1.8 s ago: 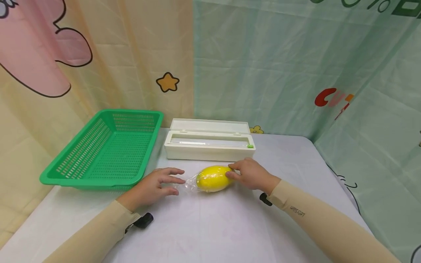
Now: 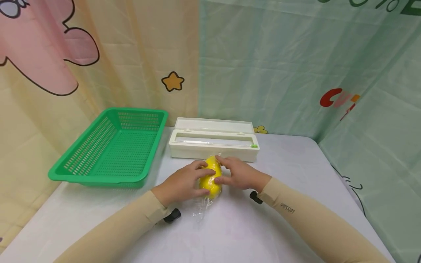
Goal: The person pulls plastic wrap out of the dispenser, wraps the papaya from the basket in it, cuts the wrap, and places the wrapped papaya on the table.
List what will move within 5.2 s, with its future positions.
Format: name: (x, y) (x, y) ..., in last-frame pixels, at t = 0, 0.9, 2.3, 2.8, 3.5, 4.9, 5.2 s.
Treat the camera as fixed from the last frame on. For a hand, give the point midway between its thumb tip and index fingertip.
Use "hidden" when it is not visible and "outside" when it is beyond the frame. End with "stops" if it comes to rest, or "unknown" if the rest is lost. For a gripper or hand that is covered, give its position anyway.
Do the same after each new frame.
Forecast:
left hand: (211, 184) (207, 175) (189, 206) (191, 214) (193, 211) (200, 187) (199, 183)
right hand: (214, 170) (209, 174) (212, 204) (210, 205) (208, 206) (212, 186) (212, 182)

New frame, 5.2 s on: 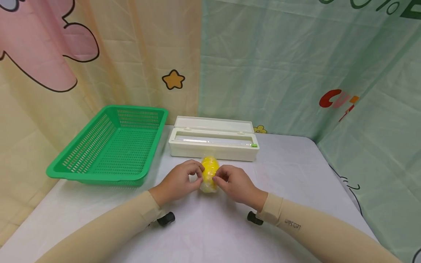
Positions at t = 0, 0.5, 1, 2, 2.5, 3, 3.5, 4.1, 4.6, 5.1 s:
yellow papaya in plastic wrap: (210, 175) (210, 175) (210, 175) (208, 174) (209, 174) (209, 175) (211, 178) (215, 179) (214, 183) (213, 184)
left hand: (199, 182) (203, 178) (207, 181) (205, 182) (205, 181) (205, 182) (203, 185) (199, 178) (206, 180) (208, 180)
right hand: (212, 181) (214, 178) (209, 178) (209, 179) (211, 180) (210, 177) (213, 163) (221, 172) (220, 176) (214, 176)

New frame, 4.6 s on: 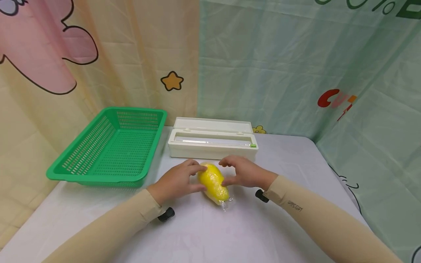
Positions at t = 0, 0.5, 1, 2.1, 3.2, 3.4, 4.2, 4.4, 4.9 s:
left hand: (205, 180) (207, 180) (208, 177) (205, 205) (205, 195) (205, 192) (210, 186) (210, 184) (209, 181)
right hand: (219, 176) (214, 177) (215, 175) (221, 203) (215, 202) (214, 200) (218, 190) (217, 188) (213, 188)

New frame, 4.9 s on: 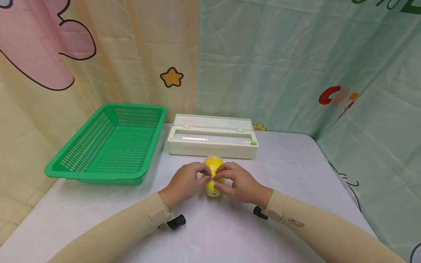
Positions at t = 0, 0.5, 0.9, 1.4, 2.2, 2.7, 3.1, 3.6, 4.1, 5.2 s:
left hand: (209, 179) (210, 181) (212, 173) (213, 169) stops
right hand: (214, 186) (215, 171) (216, 171) (214, 173) (215, 172) (215, 173) (216, 170) (216, 169) (216, 169) (222, 173)

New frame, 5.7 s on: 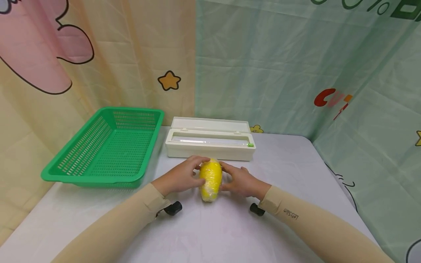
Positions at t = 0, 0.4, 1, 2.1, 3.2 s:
right hand: (216, 176) (214, 173) (217, 167) (216, 171) unknown

